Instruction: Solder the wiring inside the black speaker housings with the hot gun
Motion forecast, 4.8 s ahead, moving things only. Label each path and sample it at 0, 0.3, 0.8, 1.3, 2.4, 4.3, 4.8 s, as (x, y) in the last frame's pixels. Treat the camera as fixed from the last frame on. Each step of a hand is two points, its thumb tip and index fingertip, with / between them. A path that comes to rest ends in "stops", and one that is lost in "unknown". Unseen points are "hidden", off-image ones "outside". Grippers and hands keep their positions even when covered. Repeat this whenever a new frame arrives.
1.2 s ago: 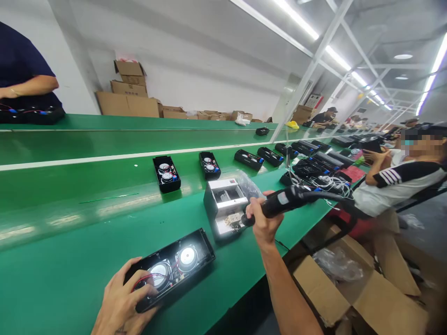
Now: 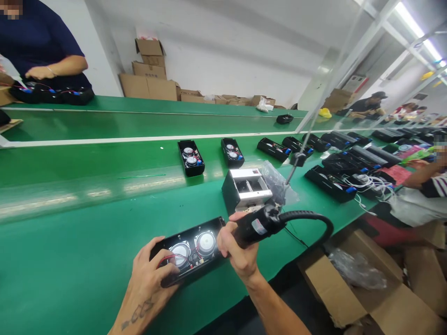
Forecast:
black corded electric screwdriver: (253, 228) (302, 216) (332, 210) (282, 211) (233, 205) (213, 241) (240, 240)
left hand: (175, 270)/(176, 272) (174, 270)/(175, 270) (174, 265)/(175, 266) (174, 267)/(179, 268) (176, 271)/(179, 270) (185, 268)/(190, 264) (181, 267)/(188, 266)
right hand: (225, 229)/(233, 219) (274, 208)/(284, 196) (300, 201)/(310, 188) (252, 207)/(261, 199) (207, 209)/(219, 202) (167, 259)/(182, 236) unknown

